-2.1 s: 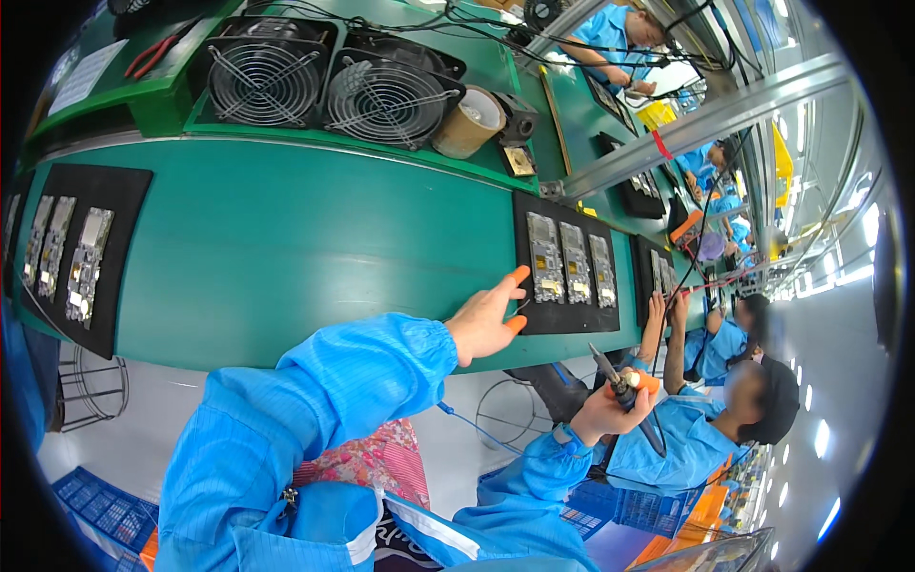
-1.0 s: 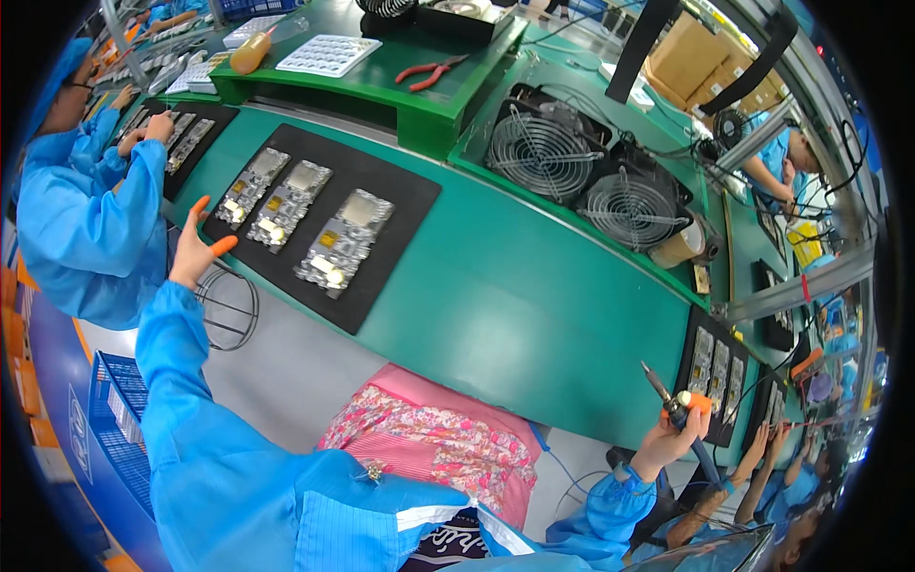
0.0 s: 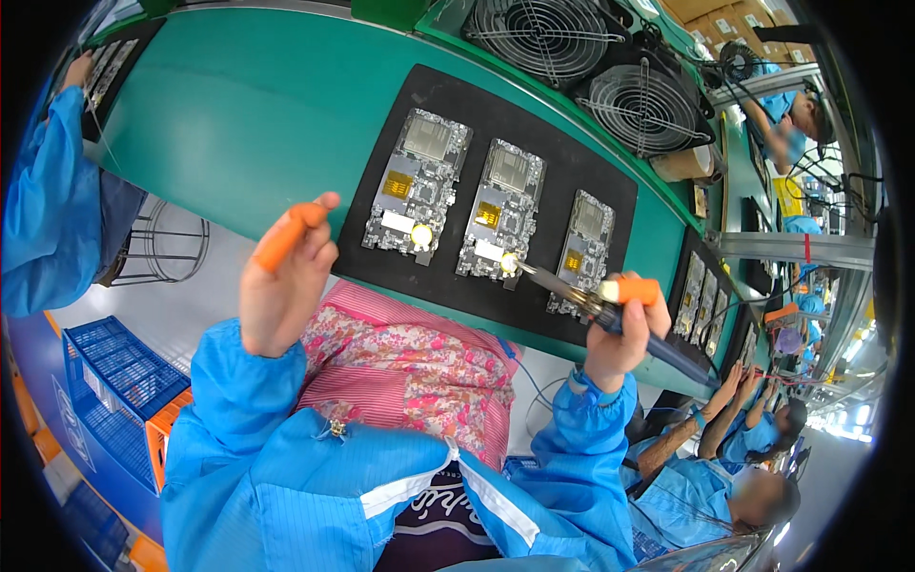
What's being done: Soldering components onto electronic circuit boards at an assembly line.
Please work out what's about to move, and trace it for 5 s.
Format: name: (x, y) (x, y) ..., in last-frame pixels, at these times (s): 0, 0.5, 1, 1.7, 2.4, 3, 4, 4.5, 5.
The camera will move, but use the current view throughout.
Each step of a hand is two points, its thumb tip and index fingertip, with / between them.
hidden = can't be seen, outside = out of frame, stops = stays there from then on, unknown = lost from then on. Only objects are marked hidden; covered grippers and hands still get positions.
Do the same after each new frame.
soldering iron with dark blue handle: (618, 322) (552, 295) (534, 300) (533, 299) (534, 301) (530, 304) (575, 320) (600, 331) (594, 329)
thin solder wire: hidden (394, 269) (403, 263) (418, 256) (399, 263) (396, 267) (388, 253) (480, 293) (478, 286)
left hand: (306, 229)/(322, 206) (364, 275)/(362, 260) (384, 280)/(381, 269) (407, 273)/(402, 258) (363, 276)/(370, 250) (370, 274)/(368, 255) (366, 260)/(364, 241) (452, 303)/(452, 287) (454, 299)/(454, 284)
right hand: (635, 306)/(616, 285) (540, 270)/(532, 260) (518, 281)/(515, 267) (519, 280)/(518, 269) (523, 280)/(521, 268) (516, 288)/(513, 267) (580, 303)/(567, 285) (605, 314)/(594, 298) (587, 312)/(580, 299)

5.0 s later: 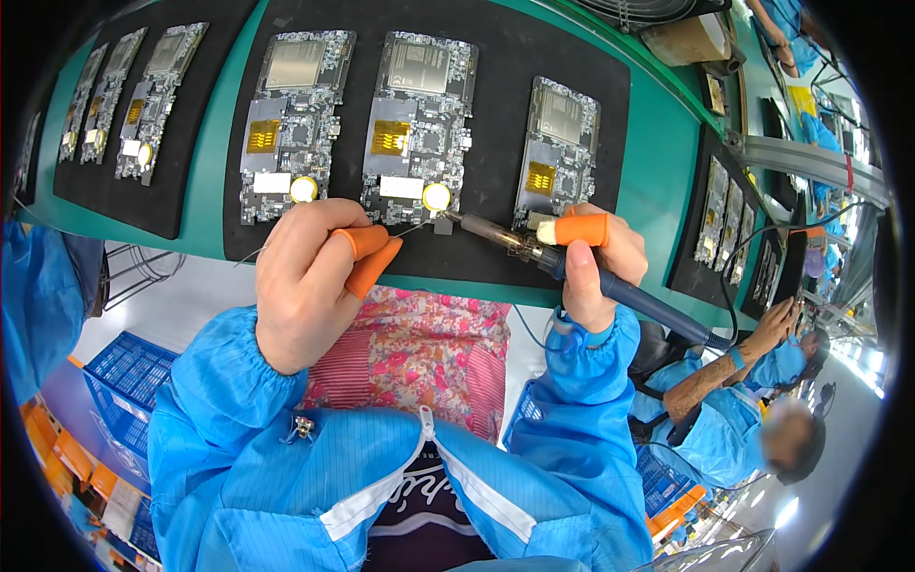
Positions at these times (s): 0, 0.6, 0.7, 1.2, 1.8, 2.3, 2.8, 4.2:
soldering iron with dark blue handle: (582, 272) (580, 278) (585, 279) (573, 276) (569, 276) (584, 287) (566, 280) (655, 294)
thin solder wire: (406, 232) (424, 228) (401, 238) (402, 236) (413, 223) (379, 239) (394, 232) (527, 257)
left hand: (380, 253)/(367, 238) (393, 248)/(388, 235) (388, 245)/(381, 226) (372, 252)/(363, 235) (390, 235)/(380, 223) (367, 247)/(361, 218) (357, 247)/(365, 224) (491, 272)/(496, 258)
right hand: (568, 251)/(562, 227) (568, 259)/(560, 230) (577, 264)/(566, 231) (563, 254)/(554, 228) (556, 251)/(550, 230) (574, 264)/(566, 240) (545, 249)/(540, 235) (665, 280)/(645, 257)

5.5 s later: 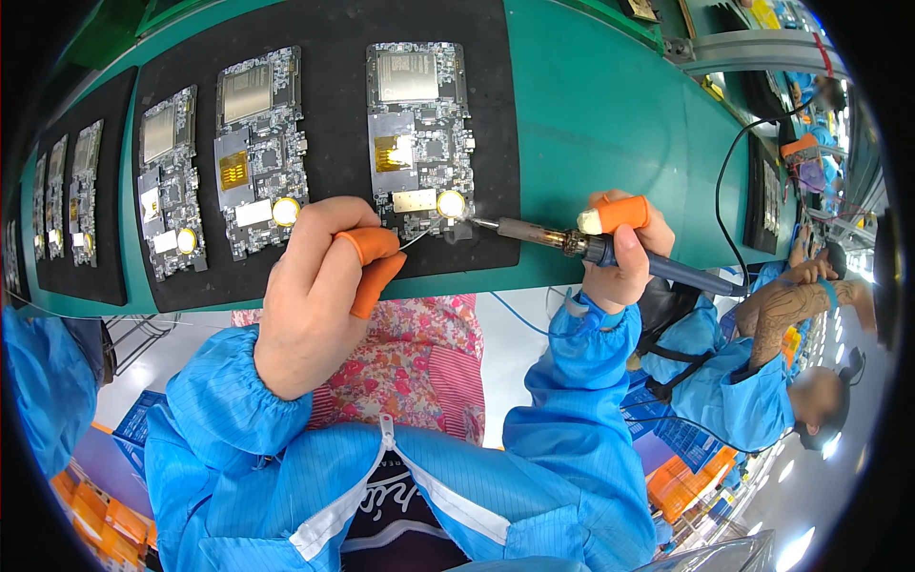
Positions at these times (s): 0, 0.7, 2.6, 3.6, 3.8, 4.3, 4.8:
soldering iron with dark blue handle: (618, 255) (594, 259) (734, 348) (699, 281) (698, 266) (634, 260) (398, 239)
thin solder wire: (413, 240) (432, 237) (635, 223) hidden hidden hidden (221, 240)
black foam mat with three circuit boards: (286, 154) (286, 154) (693, 164) stops
black foam mat with three circuit boards: (67, 197) (67, 197) (67, 197) (105, 170) (134, 159) (291, 141) (303, 128)
left hand: (393, 260)/(382, 243) (398, 263)/(391, 246) (615, 225)/(621, 169) (67, 267)/(44, 258) (93, 273)/(64, 261) (226, 292)/(149, 261) (187, 263)/(191, 251)
right hand: (622, 234)/(596, 211) (588, 238)/(572, 216) (748, 360)/(755, 332) (718, 282)/(735, 241) (715, 263)/(726, 220) (665, 248)/(670, 181) (360, 202)/(364, 178)

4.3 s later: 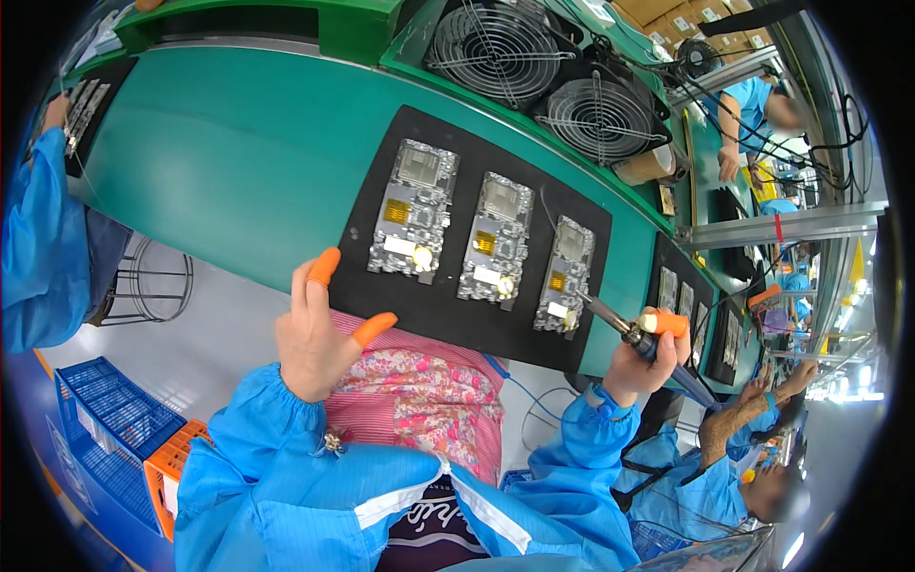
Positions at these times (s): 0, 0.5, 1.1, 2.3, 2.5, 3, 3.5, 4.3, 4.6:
soldering iron with dark blue handle: (653, 350) (567, 317) (544, 309) (533, 312) (536, 314) (536, 314) (528, 312) (527, 312) (567, 324)
left hand: (373, 316)/(327, 253) (373, 277)/(385, 270) (380, 300)/(381, 287) (400, 291)/(400, 284) (385, 299)/(388, 286) (384, 297)/(384, 281) (388, 295)/(389, 279) (396, 295)/(392, 281) (372, 281)/(382, 256)
right hand: (669, 343)/(673, 313) (560, 293)/(547, 282) (532, 289)/(525, 280) (517, 291)/(516, 284) (521, 296)/(518, 286) (523, 299)/(517, 285) (514, 293)/(511, 283) (513, 294)/(511, 283) (568, 308)/(560, 290)

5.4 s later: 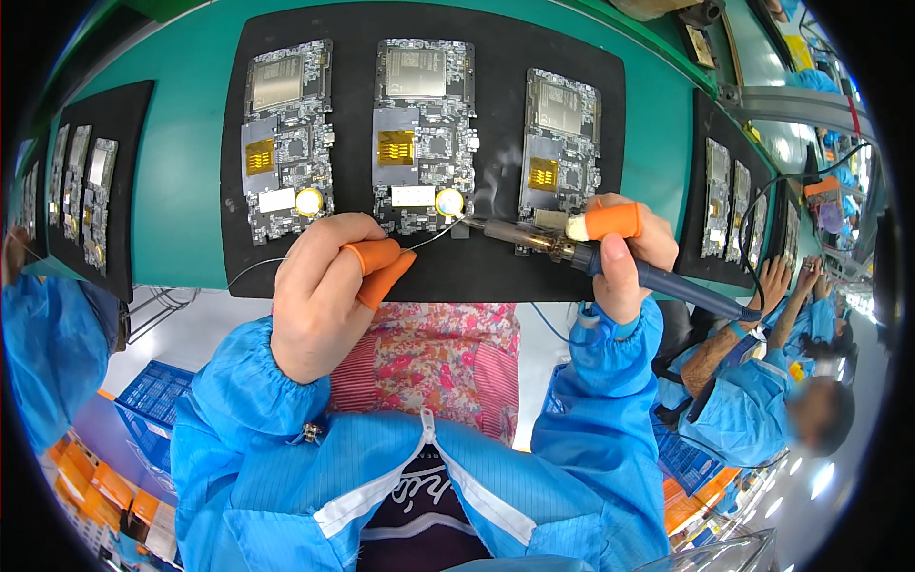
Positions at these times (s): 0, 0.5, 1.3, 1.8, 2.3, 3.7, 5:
soldering iron with dark blue handle: (610, 265) (598, 267) (598, 268) (596, 275) (590, 272) (664, 280) (662, 288)
thin solder wire: (429, 239) (432, 234) (429, 244) (430, 239) (439, 229) (543, 252) (531, 256)
left hand: (395, 263)/(384, 249) (404, 254)/(395, 240) (415, 255)/(408, 229) (394, 264)/(392, 241) (409, 250)/(404, 229) (493, 272)/(502, 259) (491, 267)/(499, 248)
right hand: (601, 243)/(589, 220) (586, 243)/(579, 223) (589, 247)/(583, 223) (582, 258)/(575, 227) (572, 247)/(566, 229) (668, 265)/(651, 242) (665, 277)/(647, 252)

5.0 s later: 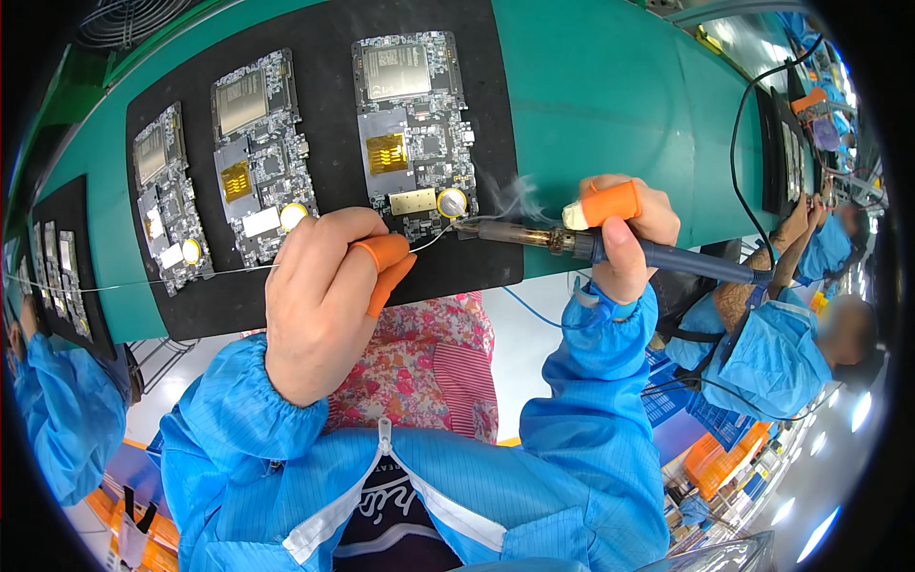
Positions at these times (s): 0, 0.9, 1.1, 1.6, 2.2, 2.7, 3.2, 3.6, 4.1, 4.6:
soldering iron with dark blue handle: (615, 249) (609, 248) (631, 257) (477, 269) (547, 271) (493, 251) (492, 244) (636, 296) (745, 311) (690, 172)
thin solder wire: (426, 245) (438, 236) (351, 294) (97, 349) (123, 350) (117, 342) (114, 339) (112, 326) (46, 430) hidden
black foam mat with three circuit boards: (292, 160) (292, 160) (292, 160) (292, 160) (287, 160) (285, 160) (278, 159) (331, 144) (670, 112) (700, 127)
left hand: (394, 264)/(386, 245) (399, 257)/(401, 239) (325, 286)/(315, 271) (198, 394)/(184, 386) (200, 344)/(167, 311) (205, 338)/(173, 301) (196, 335)/(167, 301) (219, 321)/(185, 268) (579, 199)/(558, 129) (164, 539)/(176, 511)
right hand: (611, 235)/(590, 206) (605, 232)/(583, 206) (629, 246)/(602, 211) (451, 234)/(442, 219) (523, 252)/(510, 217) (461, 215)/(455, 205) (459, 212)/(454, 199) (640, 286)/(635, 227) (742, 283)/(770, 311) (704, 181)/(725, 175)

